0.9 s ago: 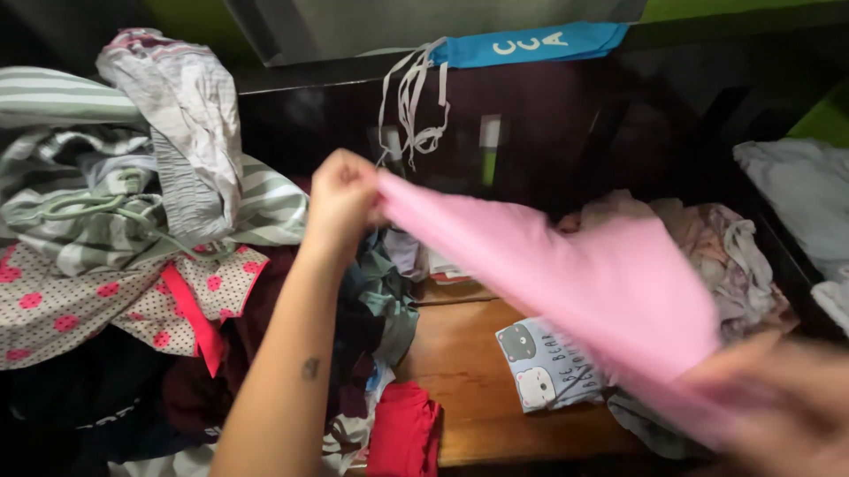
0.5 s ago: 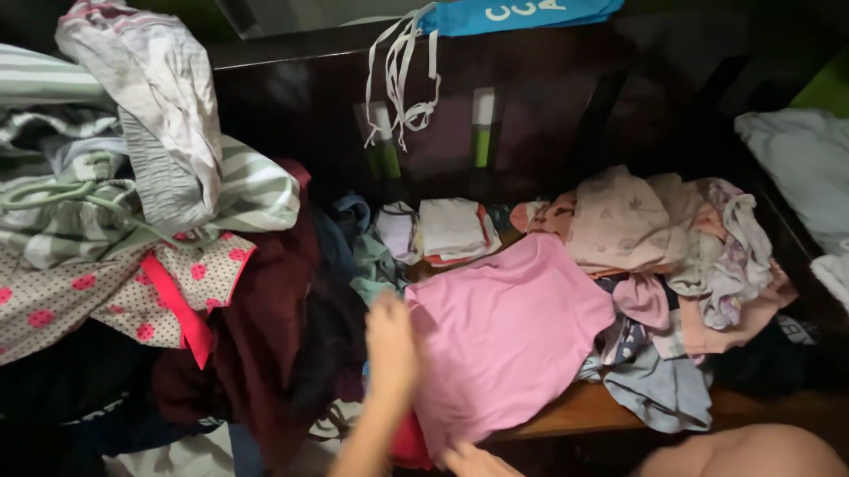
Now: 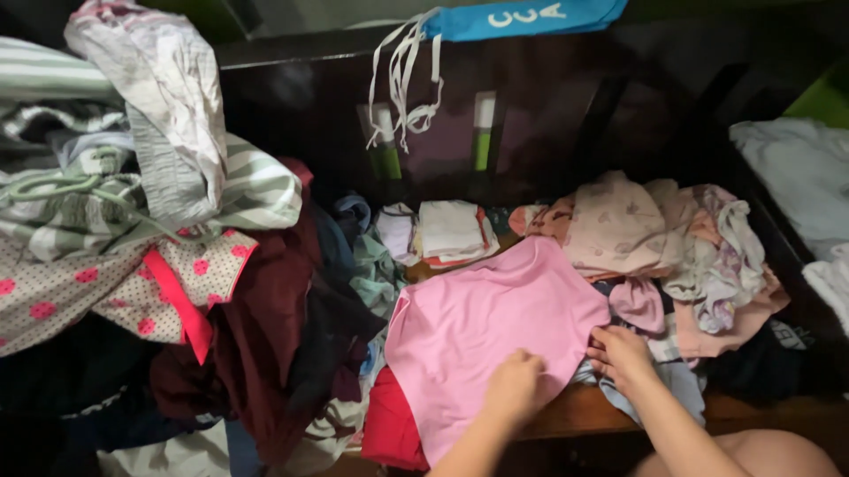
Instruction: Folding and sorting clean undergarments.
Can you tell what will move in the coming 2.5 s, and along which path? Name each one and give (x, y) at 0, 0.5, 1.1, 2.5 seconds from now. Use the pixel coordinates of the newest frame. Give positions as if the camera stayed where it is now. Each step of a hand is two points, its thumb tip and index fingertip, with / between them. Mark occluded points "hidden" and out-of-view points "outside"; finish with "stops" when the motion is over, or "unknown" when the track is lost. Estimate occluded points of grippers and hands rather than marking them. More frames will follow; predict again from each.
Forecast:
light pink sleeveless top: (491, 338) (560, 286) stops
left hand: (548, 381)/(541, 371) (766, 319)/(757, 308) outside outside
right hand: (594, 331)/(595, 333) (767, 332)/(776, 314) outside outside

